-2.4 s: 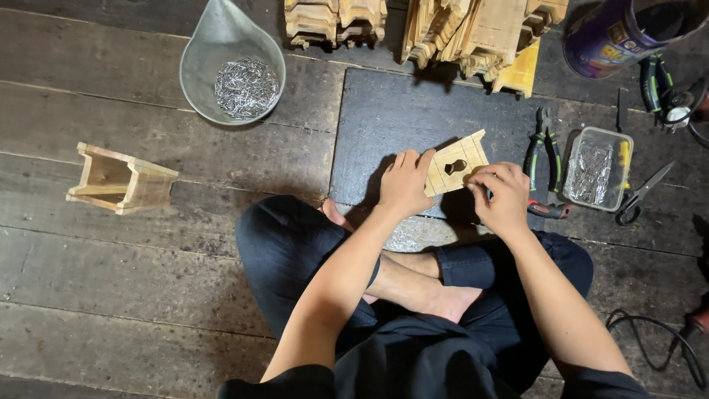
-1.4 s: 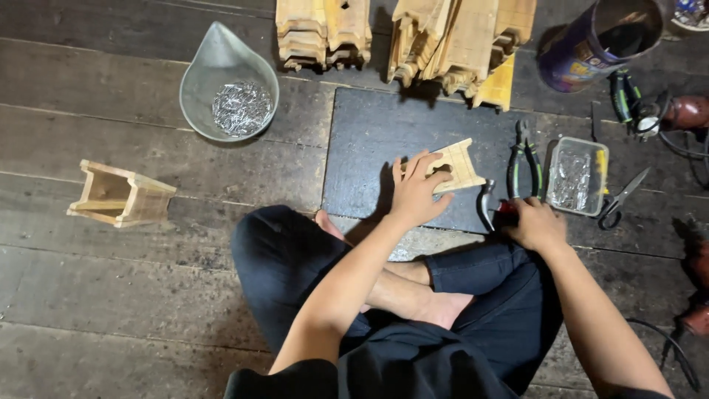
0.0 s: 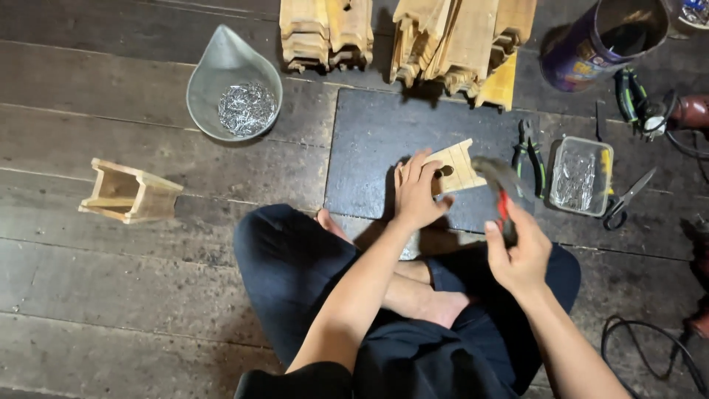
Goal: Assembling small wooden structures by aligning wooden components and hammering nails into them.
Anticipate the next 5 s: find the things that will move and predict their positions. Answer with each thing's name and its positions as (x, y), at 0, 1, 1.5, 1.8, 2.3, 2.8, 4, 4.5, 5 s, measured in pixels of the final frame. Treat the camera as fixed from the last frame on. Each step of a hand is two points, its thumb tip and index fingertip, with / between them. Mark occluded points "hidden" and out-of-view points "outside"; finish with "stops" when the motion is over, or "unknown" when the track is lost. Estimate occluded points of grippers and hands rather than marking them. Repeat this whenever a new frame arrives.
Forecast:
tapered wooden box with keyhole cutout: (452, 170) (449, 166) (453, 161) (455, 167) (458, 164) (506, 259) (43, 294) (8, 186) (50, 204)
hammer with red and black handle: (503, 203) (483, 210) (468, 210) (477, 215) (517, 188) hidden hidden hidden hidden
left hand: (450, 199)/(440, 166) (443, 196)/(441, 162) (440, 199)/(438, 162) (441, 198)/(439, 165) (452, 192)/(445, 138) (469, 374)/(460, 188) (26, 310)/outside outside (75, 226)/(33, 201)
right hand: (490, 225)/(506, 204) (475, 230)/(485, 209) (470, 228)/(473, 211) (473, 231)/(479, 210) (507, 207)/(520, 187) (599, 265)/(538, 143) (463, 217)/(463, 192) (451, 201)/(444, 172) (457, 208)/(456, 181)

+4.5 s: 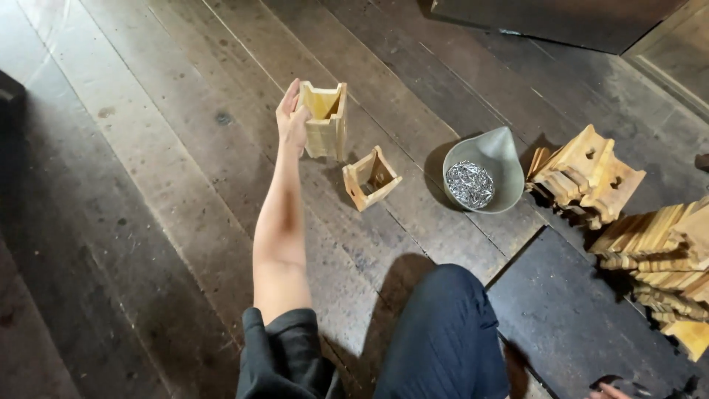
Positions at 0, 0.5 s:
tapered wooden box with keyhole cutout: (323, 119) (322, 144)
left hand: (309, 119)/(296, 81) (321, 168)/(316, 134)
right hand: (595, 386)/(601, 356) (575, 391)/(587, 367)

